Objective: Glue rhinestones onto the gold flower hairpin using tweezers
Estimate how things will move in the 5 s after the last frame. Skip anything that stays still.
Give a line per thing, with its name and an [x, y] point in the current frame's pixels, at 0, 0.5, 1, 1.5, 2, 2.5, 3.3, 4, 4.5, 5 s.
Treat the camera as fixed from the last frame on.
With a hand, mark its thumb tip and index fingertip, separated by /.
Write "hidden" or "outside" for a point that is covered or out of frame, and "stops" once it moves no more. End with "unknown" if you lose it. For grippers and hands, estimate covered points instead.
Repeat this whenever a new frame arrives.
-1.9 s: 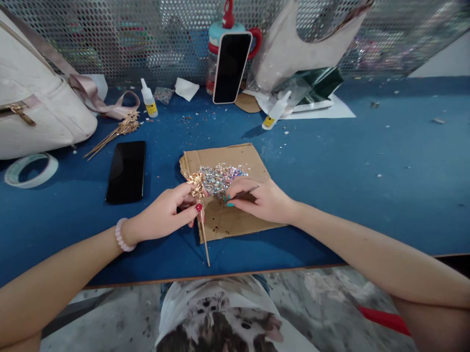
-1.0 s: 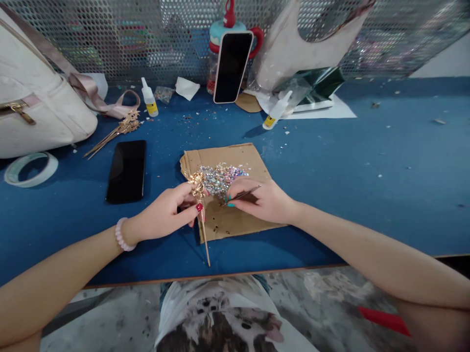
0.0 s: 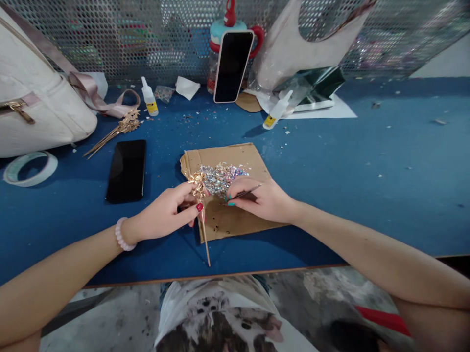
gold flower hairpin: [201, 203] [200, 203] [201, 213] [208, 231] [209, 235] stops
metal tweezers: [243, 195] [244, 194] [263, 186] [274, 200] [268, 206] stops
left hand: [201, 208]/[206, 204] [200, 208]/[206, 201] [201, 218]/[218, 204] [204, 242]/[227, 234] [202, 245]/[231, 237] [201, 246]/[228, 239] [201, 246]/[230, 238] [202, 246]/[226, 241] [201, 246]/[227, 240] [203, 246]/[229, 237]
right hand: [231, 199]/[231, 202] [232, 199]/[232, 201] [243, 194]/[244, 194] [245, 207]/[252, 212] [242, 214]/[247, 218] stops

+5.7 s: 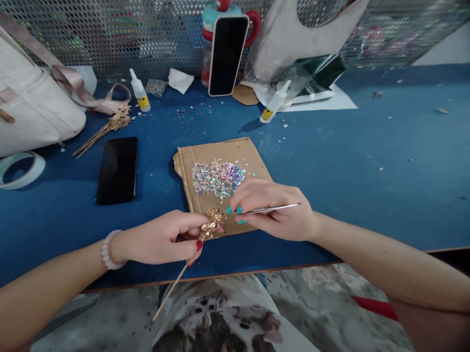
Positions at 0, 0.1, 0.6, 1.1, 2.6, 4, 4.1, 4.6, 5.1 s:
gold flower hairpin: [203, 238] [203, 238] [202, 235] [199, 227] [199, 223] [201, 223] [201, 223] [202, 221] [201, 219]
metal tweezers: [264, 209] [264, 209] [262, 210] [253, 213] [250, 213] stops
left hand: [196, 248]/[223, 240] [196, 248]/[222, 241] [196, 245]/[224, 235] [204, 233]/[220, 221] [203, 232]/[216, 221] [207, 231]/[210, 225] [207, 230]/[210, 225] [207, 228]/[211, 223] [207, 224]/[216, 211]
right hand: [235, 218]/[241, 221] [235, 219]/[241, 221] [236, 220]/[241, 223] [231, 221]/[234, 220] [231, 220]/[233, 221] [231, 215]/[232, 217] [231, 215]/[232, 216] [233, 215]/[234, 217] [236, 213]/[236, 216]

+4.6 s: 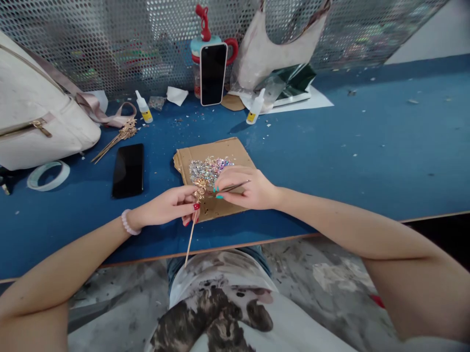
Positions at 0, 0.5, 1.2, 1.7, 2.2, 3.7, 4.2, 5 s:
gold flower hairpin: [197, 203] [196, 202] [193, 186] [198, 181] [184, 166] [191, 164] stops
metal tweezers: [231, 189] [231, 190] [232, 167] [234, 171] [230, 179] [225, 183] stops
left hand: [201, 209]/[205, 205] [201, 204]/[208, 196] [197, 189]/[207, 174] [202, 187]/[202, 189] [187, 172]/[191, 158] [195, 168]/[201, 156] [197, 172]/[201, 158] [197, 173]/[204, 172]
right hand: [219, 195]/[221, 197] [222, 193]/[222, 196] [223, 176]/[220, 175] [224, 179]/[221, 178] [220, 185]/[219, 187] [217, 190]/[217, 193] stops

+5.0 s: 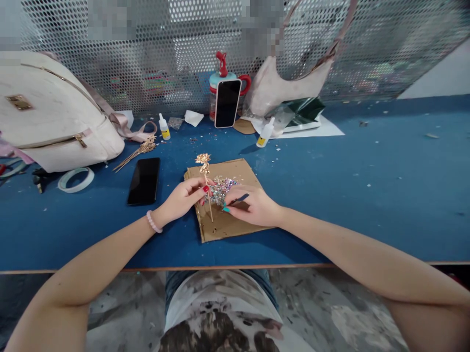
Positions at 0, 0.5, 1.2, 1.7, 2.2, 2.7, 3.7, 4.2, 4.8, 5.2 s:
metal tweezers: [236, 200] [236, 201] [238, 196] [238, 194] [242, 185] [254, 161] [247, 173] [245, 178] [238, 190] [242, 185]
left hand: [210, 188]/[216, 187] [210, 188]/[216, 186] [210, 188]/[217, 187] [208, 190]/[217, 189] [202, 186]/[209, 182] [195, 185]/[196, 167] [193, 189]/[196, 171] [195, 189]/[202, 171] [198, 190]/[208, 173] [199, 192]/[214, 184]
right hand: [228, 206]/[229, 209] [228, 207]/[229, 210] [229, 203]/[228, 204] [229, 197]/[227, 200] [233, 191]/[230, 190] [246, 163]/[249, 163] [238, 178]/[240, 178] [234, 184]/[234, 182] [231, 194]/[228, 193] [231, 192]/[231, 190]

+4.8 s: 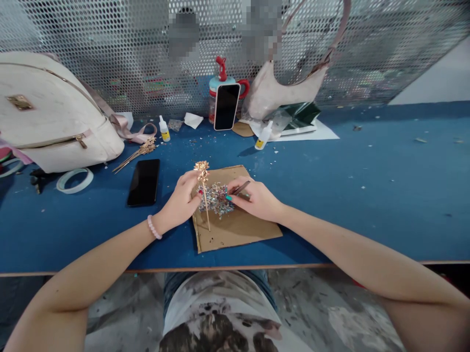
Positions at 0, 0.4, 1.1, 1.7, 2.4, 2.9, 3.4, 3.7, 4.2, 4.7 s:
left hand: [198, 192]/[208, 175] [200, 193]/[214, 185] [201, 196]/[214, 189] [203, 198]/[215, 191] [202, 199]/[218, 195] [202, 200]/[218, 196] [202, 200]/[217, 198] [201, 199]/[217, 198] [198, 195]/[214, 197] [201, 190]/[210, 195]

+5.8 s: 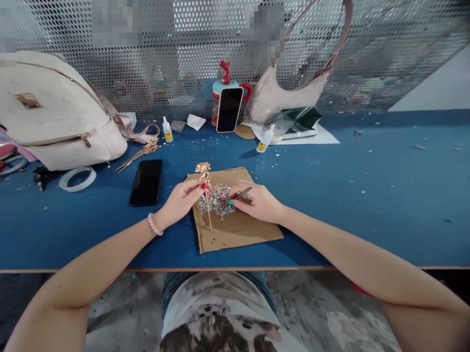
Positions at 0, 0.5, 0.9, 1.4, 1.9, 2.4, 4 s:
metal tweezers: [239, 195] [237, 197] [236, 183] [240, 187] [250, 188] [244, 188] [207, 174]
left hand: [205, 187]/[212, 192] [204, 187]/[211, 194] [204, 187]/[212, 192] [204, 188]/[211, 191] [204, 187]/[212, 190] [205, 186]/[213, 188] [197, 187]/[199, 188]
right hand: [232, 199]/[229, 201] [229, 201]/[226, 202] [231, 186]/[227, 190] [233, 193]/[228, 194] [243, 194]/[241, 196] [237, 194]/[234, 194] [224, 117]/[236, 108]

